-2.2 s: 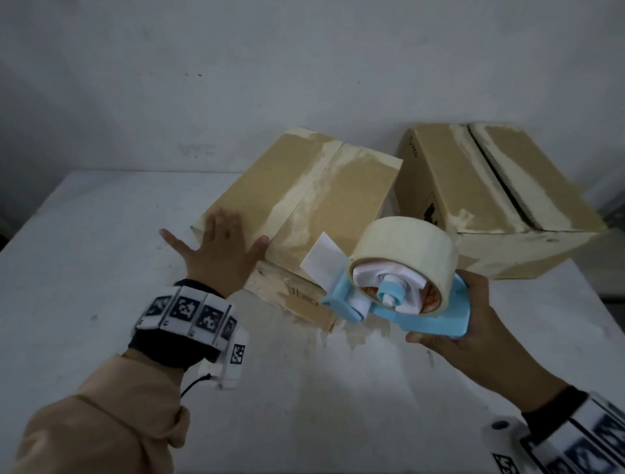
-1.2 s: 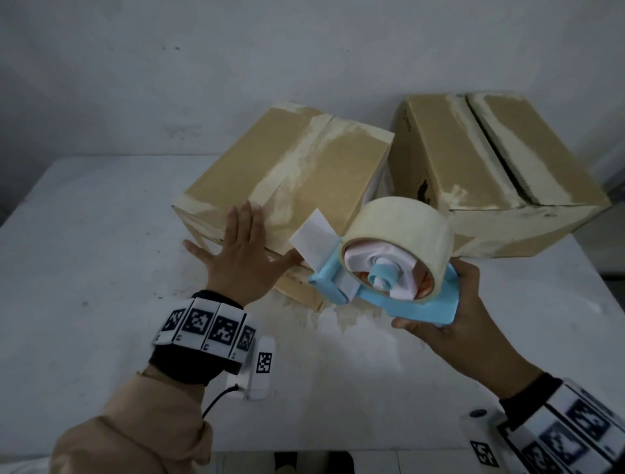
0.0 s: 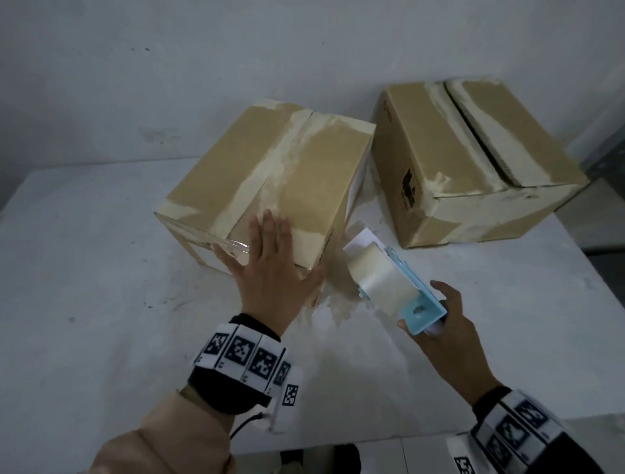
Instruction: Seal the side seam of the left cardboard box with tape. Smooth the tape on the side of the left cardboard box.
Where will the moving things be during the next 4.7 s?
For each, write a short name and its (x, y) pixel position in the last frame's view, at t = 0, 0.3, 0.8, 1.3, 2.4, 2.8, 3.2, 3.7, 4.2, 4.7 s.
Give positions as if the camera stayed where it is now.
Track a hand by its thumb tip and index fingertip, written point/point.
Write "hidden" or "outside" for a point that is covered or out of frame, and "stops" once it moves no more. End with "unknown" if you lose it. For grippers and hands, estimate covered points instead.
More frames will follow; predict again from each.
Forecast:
blue and white tape dispenser: (393, 283) (387, 282) (377, 295) (372, 304) stops
left hand: (324, 255)/(281, 209) (329, 283)/(284, 211) (322, 259)/(289, 249) (235, 200)/(237, 206) (252, 238)/(244, 216) (253, 241)/(247, 216) (263, 257)/(250, 227) (298, 250)/(283, 223) (334, 246)/(314, 194) (331, 251)/(315, 214)
right hand: (400, 320)/(426, 289) (395, 318)/(420, 288) (397, 344)/(406, 299) (332, 258)/(341, 234) (260, 236)/(289, 225) (264, 239)/(284, 226) (271, 268)/(282, 208) (314, 238)/(320, 215) (337, 244)/(339, 221) (341, 235)/(342, 222)

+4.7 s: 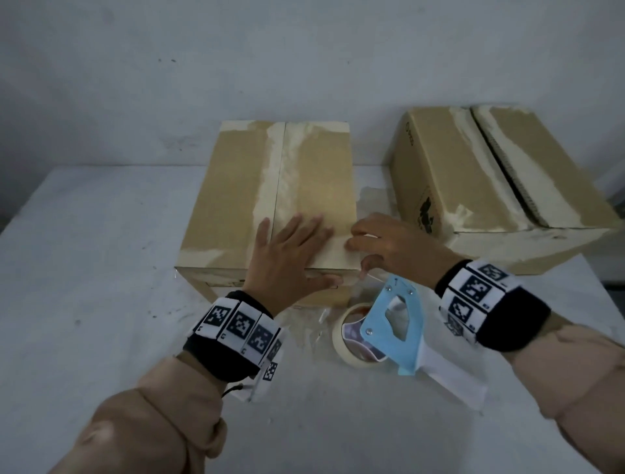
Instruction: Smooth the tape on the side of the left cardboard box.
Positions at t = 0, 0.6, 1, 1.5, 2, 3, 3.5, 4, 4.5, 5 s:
left hand: (342, 282)/(327, 239) (341, 281)/(326, 237) (340, 281)/(325, 240) (339, 283)/(327, 238) (234, 236)/(235, 206) (227, 270)/(233, 231) (233, 281)/(230, 227) (255, 286)/(233, 233) (255, 293)/(233, 233) (255, 309)/(234, 235)
right hand: (353, 265)/(355, 250) (361, 278)/(351, 253) (343, 281)/(345, 245) (343, 289)/(345, 248) (298, 288)/(306, 239) (241, 277)/(254, 244) (235, 283)/(250, 244) (214, 300)/(248, 248) (226, 297)/(249, 247) (246, 298)/(250, 243)

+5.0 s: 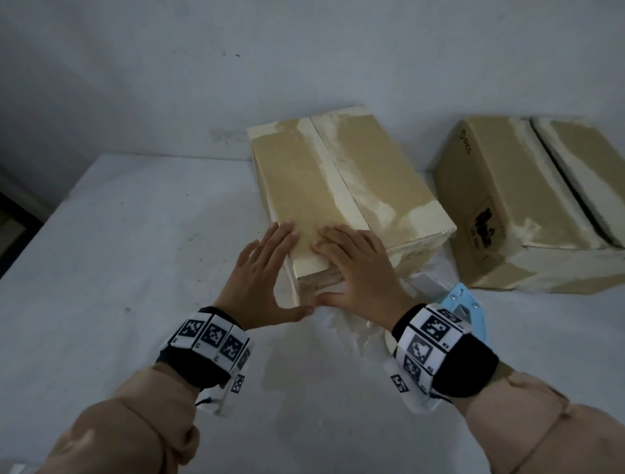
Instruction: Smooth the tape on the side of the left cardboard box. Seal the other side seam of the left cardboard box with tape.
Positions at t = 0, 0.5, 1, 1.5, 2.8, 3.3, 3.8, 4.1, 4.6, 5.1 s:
closed taped cardboard box: (344, 203) (341, 204) (344, 202) (336, 196) (341, 205) (342, 240) (343, 276) (350, 303) (348, 305) (361, 299)
blue and white tape dispenser: (459, 310) (459, 310) (459, 310) (459, 310) (584, 303) outside (604, 113) (543, 107) (501, 97) (453, 77)
left hand: (319, 309)/(297, 233) (332, 224)/(305, 195) (326, 214)/(300, 182) (325, 206)/(300, 185) (341, 224)/(314, 193) unknown
right hand: (307, 297)/(315, 243) (358, 243)/(369, 215) (357, 240)/(378, 231) (440, 306)/(449, 276) (606, 309)/(583, 282) (623, 250)/(585, 209) (542, 163)/(533, 154) (504, 156)/(501, 146) (467, 150)/(482, 128) (418, 169)/(474, 115)

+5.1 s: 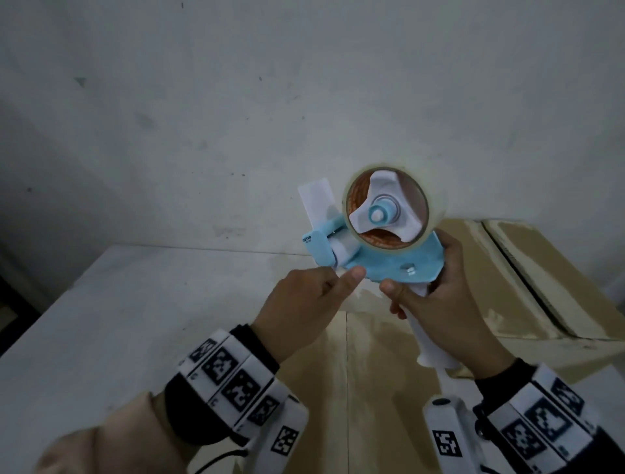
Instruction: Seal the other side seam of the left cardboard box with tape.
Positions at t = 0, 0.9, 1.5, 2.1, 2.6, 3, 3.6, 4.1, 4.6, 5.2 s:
blue and white tape dispenser: (383, 239) (391, 235) (386, 228) (372, 244) (356, 250) (337, 235) (355, 241) (335, 247) stops
left hand: (365, 274)/(336, 304) (298, 300)/(308, 280) (285, 254)/(297, 282) (299, 270)/(305, 270) (294, 281)/(304, 269) (285, 263)/(289, 253) (269, 264)/(269, 266) (270, 276)/(261, 271) (268, 279)/(256, 270) (273, 289)/(263, 281)
right hand: (379, 280)/(417, 239) (396, 277)/(408, 249) (393, 271)/(402, 242) (377, 295)/(400, 230) (373, 305)/(392, 222) (362, 280)/(376, 202) (381, 271)/(386, 215) (362, 272)/(365, 225) (357, 274)/(358, 225) (360, 276)/(363, 229)

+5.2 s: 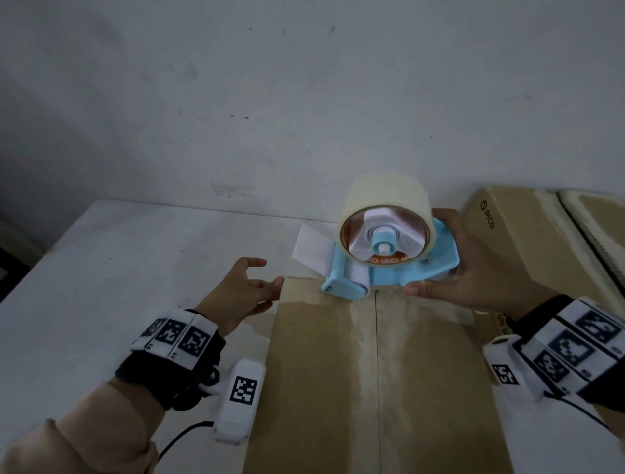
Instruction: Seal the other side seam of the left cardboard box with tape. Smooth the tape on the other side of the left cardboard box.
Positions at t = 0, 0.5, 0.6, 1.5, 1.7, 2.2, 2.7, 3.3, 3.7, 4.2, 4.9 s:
closed taped cardboard box: (377, 387) (377, 387) (377, 387) (309, 373) (309, 374) (307, 373) (302, 368) (299, 378) (299, 378) (292, 384) (294, 393)
blue and white tape dispenser: (381, 246) (381, 246) (382, 245) (395, 239) (389, 239) (491, 288) (483, 287) (591, 360) outside (586, 397) (498, 440)
left hand: (283, 276)/(271, 262) (286, 284)/(285, 311) (284, 278)/(284, 299) (320, 267)/(328, 239) (321, 273)/(322, 245) (324, 270)/(329, 241) (398, 332)/(377, 271) (403, 363)/(380, 271) (403, 361)/(382, 273) (401, 360)/(383, 272) (401, 359)/(388, 271)
right hand: (413, 287)/(416, 211) (414, 288)/(422, 209) (415, 291)/(424, 210) (405, 286)/(430, 237) (401, 287)/(425, 239) (484, 344)/(533, 296) (478, 342)/(522, 294) (568, 419)/outside outside outside outside/(535, 444)

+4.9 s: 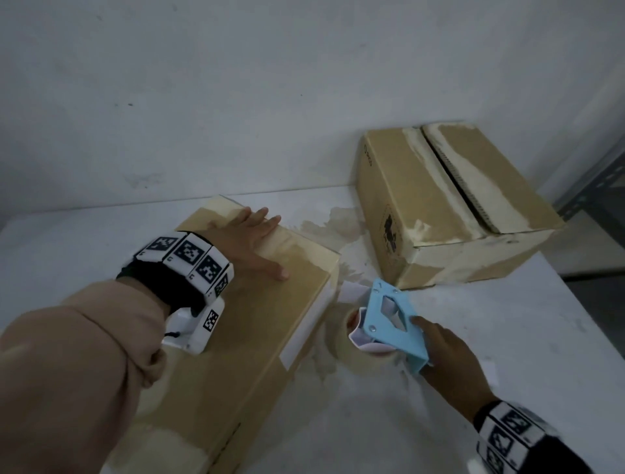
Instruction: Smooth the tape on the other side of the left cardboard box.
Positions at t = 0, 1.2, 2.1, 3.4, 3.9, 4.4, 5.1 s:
closed taped cardboard box: (223, 337) (206, 346) (201, 325) (200, 325) (206, 324) (218, 323) (218, 323)
blue and white tape dispenser: (383, 327) (243, 326) (243, 326) (243, 326) (243, 326) (243, 326) hidden
left hand: (287, 278)/(277, 215) (257, 249)/(244, 246) (209, 224)/(214, 222) (210, 219)/(221, 194) (246, 254)/(258, 225) (230, 297)/(235, 259) (232, 363)/(215, 334)
right hand: (414, 381)/(412, 324) (253, 270)/(283, 249) (276, 261)/(309, 245) (287, 256)/(297, 222) (251, 287)/(263, 239) (261, 239)/(262, 211) (238, 301)/(243, 254)

